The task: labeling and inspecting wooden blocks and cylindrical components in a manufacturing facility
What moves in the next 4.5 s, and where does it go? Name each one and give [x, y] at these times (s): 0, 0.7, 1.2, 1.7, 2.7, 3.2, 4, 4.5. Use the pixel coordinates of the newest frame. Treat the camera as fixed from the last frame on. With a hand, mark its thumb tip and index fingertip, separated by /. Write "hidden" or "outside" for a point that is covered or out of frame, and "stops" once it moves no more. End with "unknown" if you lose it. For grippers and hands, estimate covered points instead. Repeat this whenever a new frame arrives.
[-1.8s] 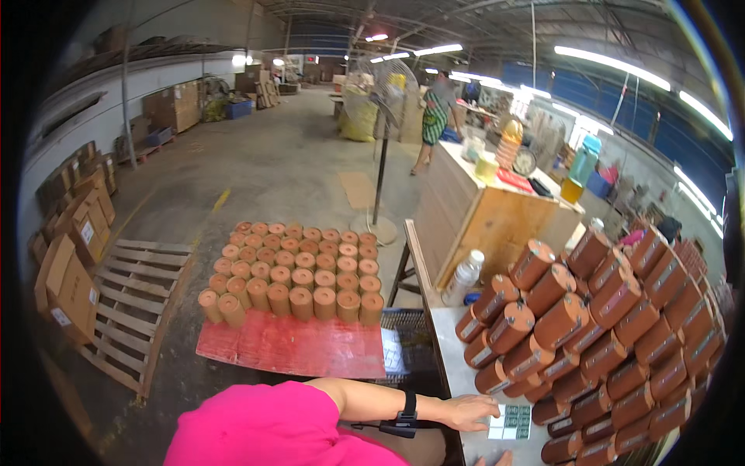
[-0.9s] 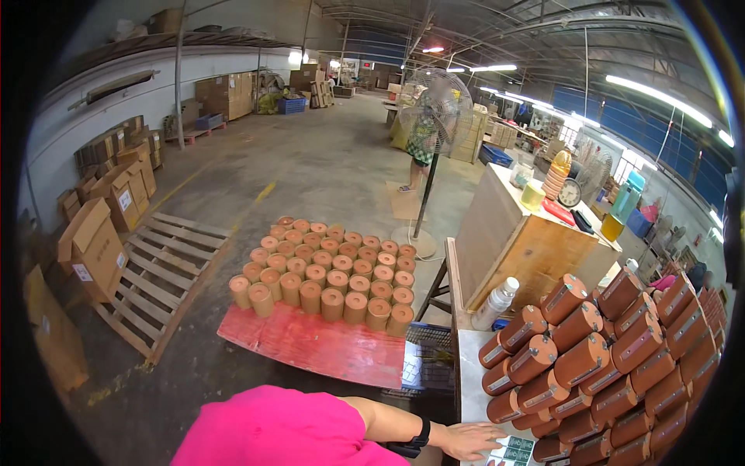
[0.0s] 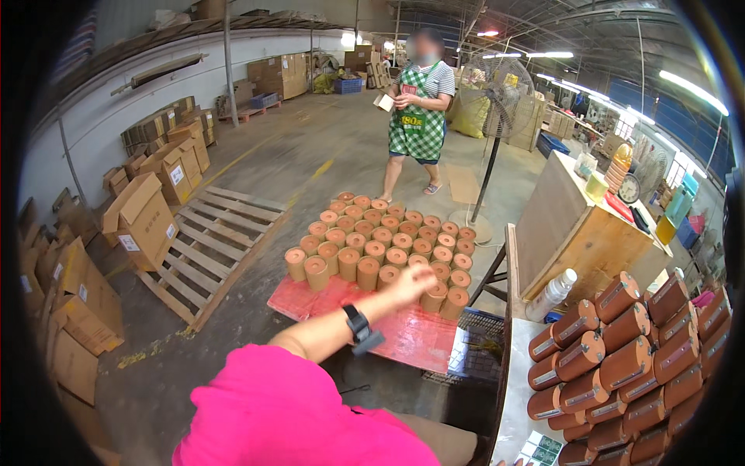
house-shaped wooden panel: hidden [322, 119] [305, 177] [312, 234] [513, 404] [518, 409] [538, 431] [548, 447]
three-sided wooden box frame: [384, 103] [384, 103] [286, 176] [336, 245] [504, 434] [502, 440] [510, 458] outside
left hand: [435, 279]/[434, 273] [329, 172]/[313, 176] [300, 178]/[284, 187] [302, 233]/[306, 227] [490, 415]/[497, 447] [491, 412]/[489, 458] [519, 441]/[533, 439] [526, 458]/[541, 445]
right hand: [502, 462]/[521, 459] [503, 462]/[521, 460] [506, 461]/[523, 460] [508, 465]/[524, 462] [513, 445]/[540, 419] [516, 449]/[531, 430] [514, 460]/[516, 456] outside/[541, 461]

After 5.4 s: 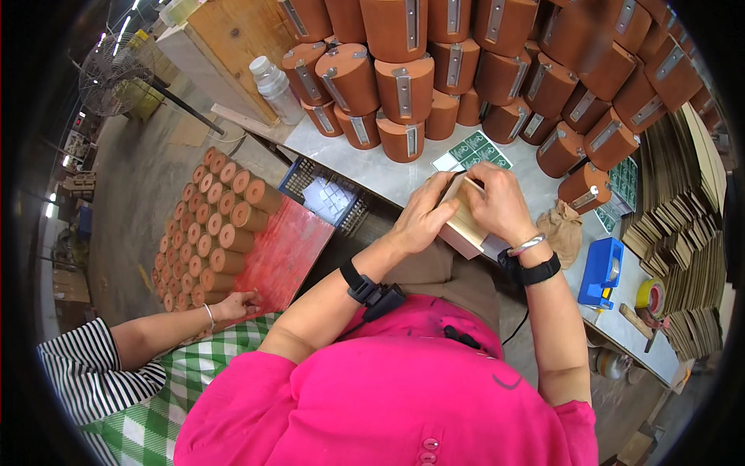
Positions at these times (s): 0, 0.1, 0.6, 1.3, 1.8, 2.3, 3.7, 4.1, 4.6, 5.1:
house-shaped wooden panel: [455, 188] [454, 189] [450, 196] [457, 166] [459, 164] [460, 165] [453, 148] [460, 147] [509, 161] [560, 180]
three-sided wooden box frame: [468, 220] [468, 222] [466, 223] [460, 205] [463, 205] [464, 206] [460, 206] [460, 200] [499, 208] [540, 216]
left hand: [454, 204]/[456, 179] [455, 204]/[456, 179] [436, 238]/[458, 179] [456, 197]/[428, 172] [450, 190]/[433, 170] [447, 189]/[436, 174] [453, 209]/[457, 193] [450, 204]/[446, 194] [522, 210]/[521, 204] [529, 183]/[534, 166]
right hand: [469, 186]/[472, 182] [470, 187]/[472, 182] [472, 184]/[471, 178] [480, 171]/[483, 171] [480, 170]/[484, 171] [483, 173]/[485, 174] [470, 162]/[475, 161] [471, 162]/[476, 163] [538, 181]/[542, 174] [561, 193]/[562, 180]

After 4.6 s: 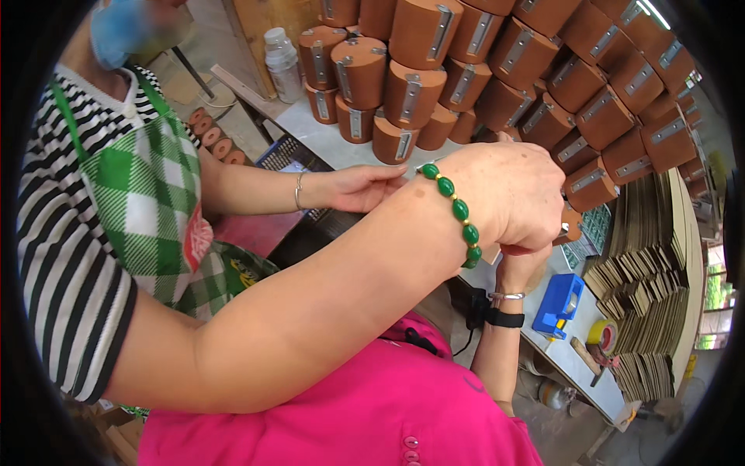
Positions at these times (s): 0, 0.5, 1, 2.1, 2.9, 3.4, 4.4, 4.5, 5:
house-shaped wooden panel: [497, 191] [541, 219] [526, 212] [479, 217] [471, 222] [473, 230] [501, 232] [495, 231] [464, 264]
three-sided wooden box frame: [478, 232] [515, 248] [508, 244] [453, 225] [451, 210] [443, 198] [455, 216] stops
left hand: [503, 239]/[503, 233] [514, 217]/[522, 202] [497, 195]/[499, 194] [472, 193]/[456, 193] [431, 242]/[460, 202] [434, 222]/[439, 164] [478, 200]/[488, 179] [473, 194]/[481, 190] [449, 224]/[462, 225]
right hand: [519, 216]/[523, 209] [537, 231]/[541, 220] [531, 229]/[532, 218] [484, 236]/[487, 225] [464, 238]/[473, 233] [484, 245]/[488, 239] [530, 255]/[525, 241] [525, 252]/[522, 240] [487, 281]/[467, 260]

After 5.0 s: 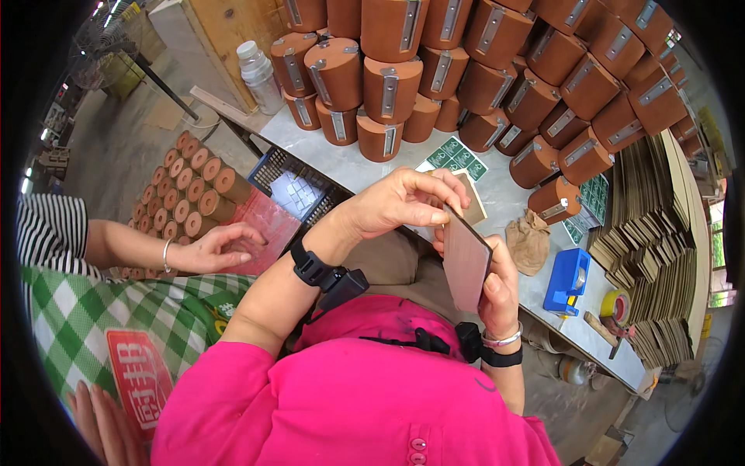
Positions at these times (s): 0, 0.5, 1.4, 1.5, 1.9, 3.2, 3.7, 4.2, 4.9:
house-shaped wooden panel: [466, 259] [514, 227] [483, 225] [482, 224] [481, 224] [484, 226] stops
three-sided wooden box frame: [469, 197] [469, 197] [455, 228] [454, 228] [453, 228] [452, 235] [474, 256] [469, 256] [464, 256]
left hand: [443, 219]/[457, 217] [423, 207]/[436, 164] [450, 248]/[469, 187] [451, 249]/[469, 187] [450, 248]/[469, 187] [445, 244]/[468, 193] [443, 242]/[464, 191] [445, 242]/[465, 191] [459, 247]/[477, 199]
right hand: [493, 275]/[467, 252] [500, 254]/[527, 220] [483, 252]/[493, 207] [484, 252]/[493, 206] [484, 251]/[491, 206] [492, 247]/[505, 215] [486, 265]/[486, 254] [489, 259]/[485, 254] [497, 256]/[490, 253]

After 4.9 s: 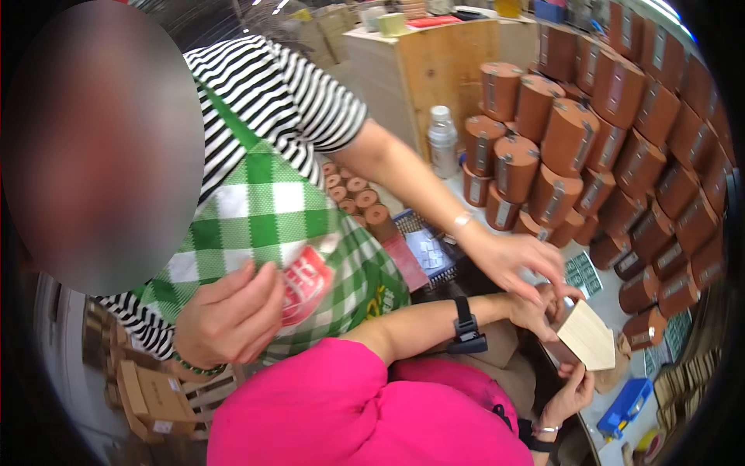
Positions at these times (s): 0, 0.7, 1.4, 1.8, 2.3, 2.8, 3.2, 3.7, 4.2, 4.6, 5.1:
house-shaped wooden panel: [588, 336] [595, 345] [602, 328] [608, 306] [603, 314] [605, 312] [606, 313] stops
three-sided wooden box frame: [562, 352] [577, 354] [591, 356] [604, 341] [595, 348] [600, 345] [602, 343] [604, 343] [605, 346] [604, 357] [613, 356]
left hand: [562, 343]/[588, 308] [563, 321]/[566, 329] [575, 333]/[587, 307] [584, 323]/[583, 285] [573, 336]/[575, 312] [573, 328]/[577, 318] [573, 324]/[578, 316] [574, 321]/[579, 314] [572, 324]/[576, 318] [570, 343]/[573, 340] [560, 321]/[573, 328]
right hand: [583, 365]/[578, 361] [578, 369]/[575, 366] [604, 351]/[602, 352] [593, 344]/[636, 335] [582, 352]/[609, 338] [592, 357]/[604, 348] [595, 356]/[605, 348] [597, 356]/[606, 351] [598, 360]/[601, 361] [597, 360]/[599, 360] [583, 373]/[595, 362]

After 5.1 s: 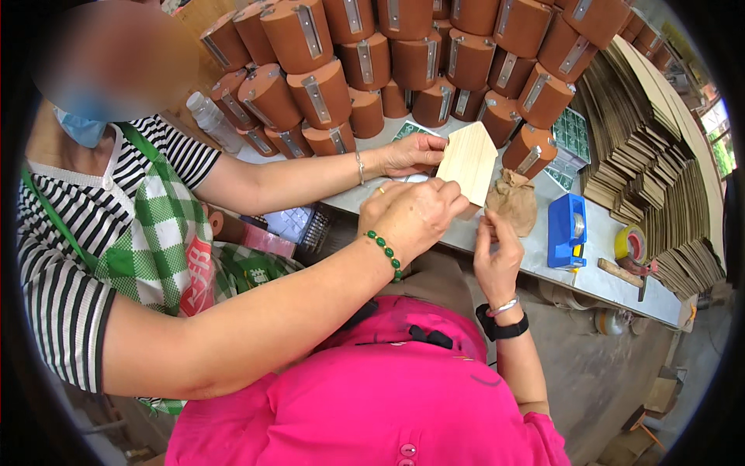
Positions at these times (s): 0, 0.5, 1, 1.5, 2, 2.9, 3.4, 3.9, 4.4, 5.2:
three-sided wooden box frame: [468, 211] [468, 211] [468, 211] [468, 211] [468, 211] [453, 200] [457, 206] [447, 200] stops
left hand: [416, 198]/[437, 195] [409, 188]/[431, 194] [405, 191]/[426, 196] [403, 195]/[421, 194] [463, 197]/[466, 189] [435, 201]/[431, 186] [434, 202]/[436, 185] [435, 193]/[432, 183] stops
right hand: [484, 228]/[488, 211] [497, 220]/[493, 219] [508, 221]/[497, 218] [504, 222]/[496, 212] [489, 229]/[493, 212] [484, 228]/[493, 210] [483, 212]/[487, 204] stops

